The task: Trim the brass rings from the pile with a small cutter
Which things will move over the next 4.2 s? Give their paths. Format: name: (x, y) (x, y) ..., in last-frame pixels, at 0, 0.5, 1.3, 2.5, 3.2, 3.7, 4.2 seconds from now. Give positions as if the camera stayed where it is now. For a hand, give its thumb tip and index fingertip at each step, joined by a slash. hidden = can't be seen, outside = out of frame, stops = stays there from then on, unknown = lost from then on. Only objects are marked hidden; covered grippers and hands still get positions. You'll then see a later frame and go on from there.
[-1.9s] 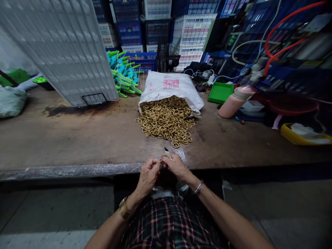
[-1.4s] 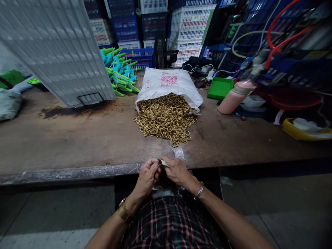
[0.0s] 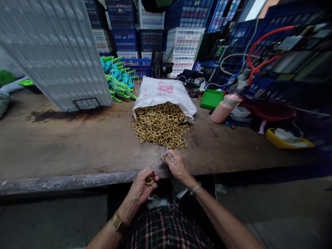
small white-handled cutter: (170, 157) (161, 162) (155, 172) (175, 151) (172, 154) (162, 162) (160, 163)
brass ring: (163, 158) (154, 168) (150, 172) hidden hidden hidden hidden
brass ring: (179, 147) (179, 147) (179, 147) (171, 152) (167, 158) (155, 169) (153, 168)
right hand: (166, 156)/(165, 157) (155, 163)/(157, 168) (161, 175)/(154, 173) (176, 153)/(175, 152) (172, 156)/(170, 155) (158, 162)/(159, 168) (155, 165)/(158, 171)

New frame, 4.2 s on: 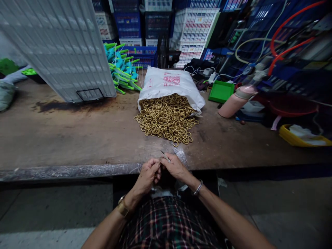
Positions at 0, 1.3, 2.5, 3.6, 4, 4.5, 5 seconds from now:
small white-handled cutter: (166, 157) (169, 151) (164, 159) (162, 161) (160, 162) (190, 141) (189, 141)
right hand: (161, 158)/(163, 164) (172, 154)/(171, 153) (166, 161)/(162, 159) (164, 162)/(161, 163) (165, 166)/(161, 164) (189, 143)/(189, 141) (190, 143)/(188, 141)

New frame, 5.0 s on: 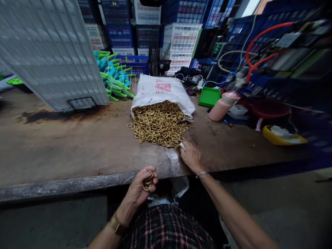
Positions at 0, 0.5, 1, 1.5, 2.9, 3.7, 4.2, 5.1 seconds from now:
small white-handled cutter: (182, 146) (166, 154) (159, 161) (161, 160) (181, 144) (162, 165) (159, 164) (157, 172)
bunch of brass rings: (147, 183) (143, 171) (143, 174) hidden (149, 186) hidden hidden hidden
brass ring: (181, 142) (158, 160) (153, 169) (154, 169) (153, 176) hidden hidden hidden
left hand: (152, 172)/(153, 170) (151, 166)/(151, 166) (153, 169)/(155, 173) (152, 170)/(153, 174) (154, 172)/(155, 173) (151, 165)/(152, 168) (153, 170)/(153, 175) (152, 172)/(152, 178)
right hand: (183, 148)/(182, 146) (159, 158)/(159, 159) (153, 164)/(155, 170) (156, 164)/(156, 171) (180, 145)/(182, 145) (155, 165)/(156, 167) (154, 165)/(155, 169) (158, 176)/(155, 176)

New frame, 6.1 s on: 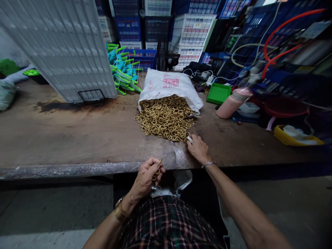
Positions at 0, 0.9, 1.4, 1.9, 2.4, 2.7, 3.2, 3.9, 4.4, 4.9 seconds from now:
small white-handled cutter: (189, 139) (174, 150) (166, 161) (166, 163) (167, 161) (170, 160) (159, 168) (176, 154) (186, 137) (185, 135)
bunch of brass rings: (155, 175) (150, 170) hidden hidden hidden hidden hidden (167, 189) hidden hidden
brass ring: (186, 140) (165, 156) (157, 165) (158, 171) (158, 168) (158, 166) (150, 171) (171, 186) hidden hidden
left hand: (160, 163)/(160, 168) (155, 160)/(154, 162) (157, 163)/(158, 165) (159, 169)/(160, 172) (158, 167)/(159, 172) (157, 165)/(158, 170) (152, 166)/(153, 170) (170, 185)/(170, 191) unknown
right hand: (188, 140)/(190, 138) (168, 153)/(167, 152) (159, 161)/(159, 163) (160, 165)/(163, 171) (160, 164)/(161, 170) (163, 161)/(160, 164) (161, 171)/(158, 169) (177, 158)/(175, 158) (186, 137)/(186, 138) (187, 138)/(185, 137)

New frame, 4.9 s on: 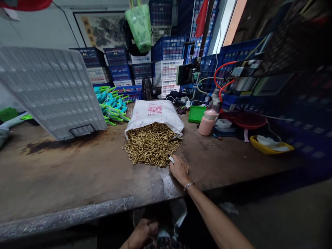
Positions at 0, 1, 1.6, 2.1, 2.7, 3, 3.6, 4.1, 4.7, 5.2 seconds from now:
small white-handled cutter: (171, 159) (171, 172) (173, 174) (166, 178) (166, 177) (164, 179) (160, 191) (158, 191) (154, 169) (157, 171)
brass ring: hidden (166, 173) (166, 173) (157, 181) (156, 185) (158, 188) (154, 189) (153, 189) (146, 193) hidden
left hand: (162, 224)/(160, 230) (166, 174)/(168, 172) (159, 168)/(155, 163) (157, 180)/(158, 183) (157, 185)/(158, 187) (159, 187)/(159, 191) (155, 187)/(155, 191) (154, 189)/(153, 196) (144, 186)/(149, 189) (146, 178)/(147, 183)
right hand: (173, 163)/(172, 161) (169, 175)/(170, 178) (168, 174)/(169, 176) (160, 180)/(160, 181) (158, 181)/(159, 184) (158, 183)/(159, 186) (164, 195)/(159, 195) (163, 194)/(159, 191) (156, 169)/(154, 166) (155, 173)/(154, 172)

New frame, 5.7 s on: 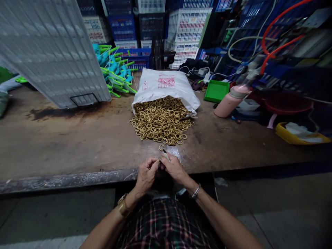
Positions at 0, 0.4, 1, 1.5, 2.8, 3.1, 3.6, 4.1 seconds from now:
small white-handled cutter: (167, 155) (169, 153) (161, 163) (161, 164) (160, 148) (165, 148) (167, 153) (164, 156)
brass ring: (159, 161) (161, 162) (157, 163) (156, 163) (149, 174) (147, 168) hidden hidden
brass ring: (161, 147) (161, 147) (161, 147) (161, 147) hidden (161, 150) (158, 160) (156, 165)
left hand: (160, 161)/(162, 165) (159, 161)/(159, 167) (157, 161)/(156, 166) (156, 161)/(156, 168) (152, 163)/(155, 162) (150, 158)/(150, 161) (158, 159)/(158, 163) (156, 164)/(156, 169)
right hand: (161, 156)/(162, 164) (163, 156)/(163, 161) (165, 168)/(161, 166) (165, 169)/(160, 166) (165, 150)/(163, 147) (164, 150)/(163, 151) (160, 156)/(162, 162) (160, 159)/(161, 163)

